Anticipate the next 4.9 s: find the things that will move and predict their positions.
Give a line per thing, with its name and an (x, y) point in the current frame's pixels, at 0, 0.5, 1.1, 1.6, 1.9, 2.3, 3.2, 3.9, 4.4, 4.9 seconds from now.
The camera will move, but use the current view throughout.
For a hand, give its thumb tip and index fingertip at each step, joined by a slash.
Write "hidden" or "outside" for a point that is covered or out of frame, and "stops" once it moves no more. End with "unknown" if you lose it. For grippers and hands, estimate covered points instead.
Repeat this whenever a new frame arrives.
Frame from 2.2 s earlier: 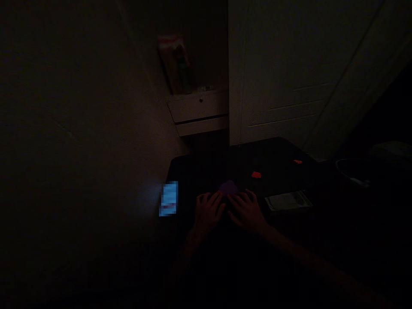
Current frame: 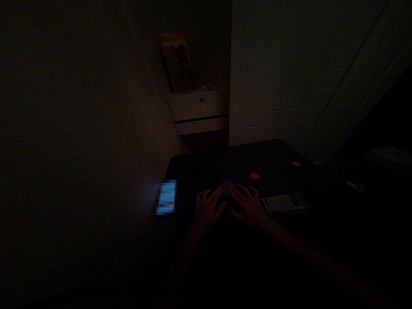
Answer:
left hand: (224, 203)/(223, 191) (227, 202)/(226, 188) (226, 202)/(227, 189) (228, 198)/(228, 186) (233, 194)/(234, 184) (232, 195)/(235, 184) (234, 193)/(234, 184) (234, 194)/(234, 185) (236, 197)/(234, 186) (237, 198)/(234, 186)
right hand: (230, 207)/(228, 189) (229, 209)/(227, 190) (227, 208)/(228, 185) (232, 202)/(235, 184) (233, 199)/(234, 185) (233, 200)/(233, 185) (239, 188)/(233, 177) (239, 190)/(236, 176) (241, 191)/(238, 176) (242, 189)/(240, 176)

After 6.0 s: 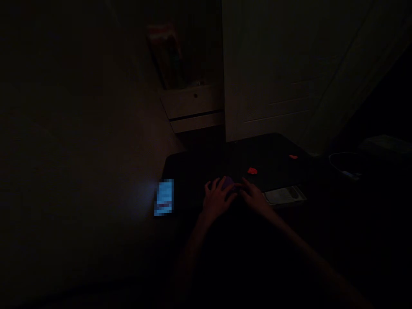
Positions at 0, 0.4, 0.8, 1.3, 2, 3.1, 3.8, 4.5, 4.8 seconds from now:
right hand: (240, 190)/(237, 177) (243, 195)/(235, 189) (241, 195)/(234, 191) (242, 192)/(233, 189) (242, 192)/(232, 190) (244, 187)/(236, 188) (242, 186)/(233, 186) (245, 188)/(236, 188) (245, 189)/(236, 190)

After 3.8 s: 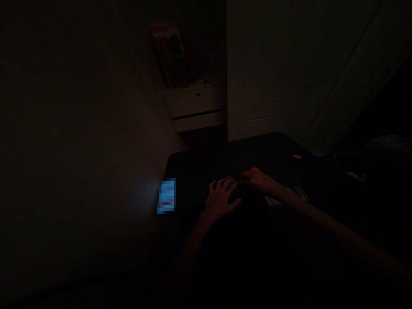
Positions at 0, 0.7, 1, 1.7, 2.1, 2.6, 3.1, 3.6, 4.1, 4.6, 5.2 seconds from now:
purple folded paper: (230, 183) (232, 183) (232, 183) (230, 184) (233, 185) (232, 183) (229, 183) (228, 183) (228, 184) (225, 187) (223, 188)
left hand: (241, 199)/(238, 184) (240, 199)/(238, 184) (240, 200)/(239, 183) (236, 200)/(239, 183) (237, 200)/(240, 188) (234, 197)/(234, 181) (233, 199)/(235, 191) (230, 197)/(234, 190) (225, 194)/(226, 183) (224, 197)/(221, 184) (226, 193)/(223, 183)
right hand: (245, 185)/(236, 185) (248, 187)/(239, 187) (248, 188)/(239, 189) (248, 189)/(242, 189) (247, 189)/(242, 188) (245, 191)/(236, 187) (244, 194)/(232, 189) (243, 195)/(231, 188) (245, 191)/(235, 182) (240, 186)/(233, 179) (235, 185)/(226, 179)

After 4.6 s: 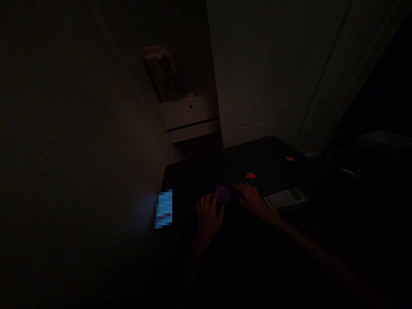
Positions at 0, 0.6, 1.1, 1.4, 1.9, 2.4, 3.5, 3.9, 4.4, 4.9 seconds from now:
right hand: (237, 193)/(230, 186) (232, 192)/(223, 186) (233, 199)/(224, 194) (232, 199)/(223, 193) (232, 199)/(222, 193) (230, 198)/(222, 192) (231, 190)/(225, 189) (232, 190)/(225, 191) stops

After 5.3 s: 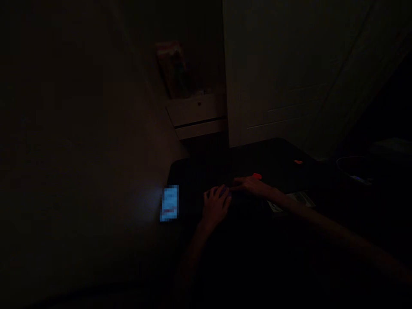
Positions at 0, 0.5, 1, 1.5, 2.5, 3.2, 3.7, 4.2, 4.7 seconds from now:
left hand: (230, 198)/(230, 189) (234, 199)/(233, 189) (233, 202)/(232, 189) (233, 202)/(234, 192) (234, 203)/(234, 192) (236, 207)/(233, 193) (231, 206)/(233, 191) (227, 212)/(231, 197) (229, 213)/(232, 199)

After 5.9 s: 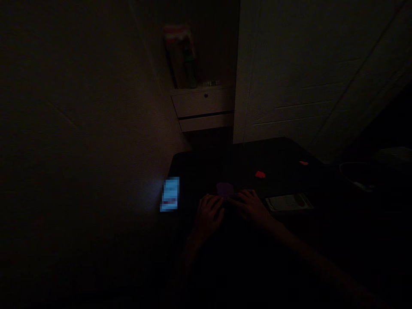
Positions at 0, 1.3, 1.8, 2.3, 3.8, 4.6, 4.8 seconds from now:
left hand: (222, 209)/(226, 199) (221, 209)/(225, 199) (220, 208)/(224, 198) (213, 197)/(216, 190) (215, 194)/(220, 187) (220, 191)/(219, 185) (223, 185)/(222, 182)
right hand: (237, 207)/(225, 199) (232, 208)/(224, 199) (229, 207)/(222, 200) (226, 193)/(220, 189) (224, 193)/(218, 190) (227, 186)/(228, 183) (227, 183)/(228, 182)

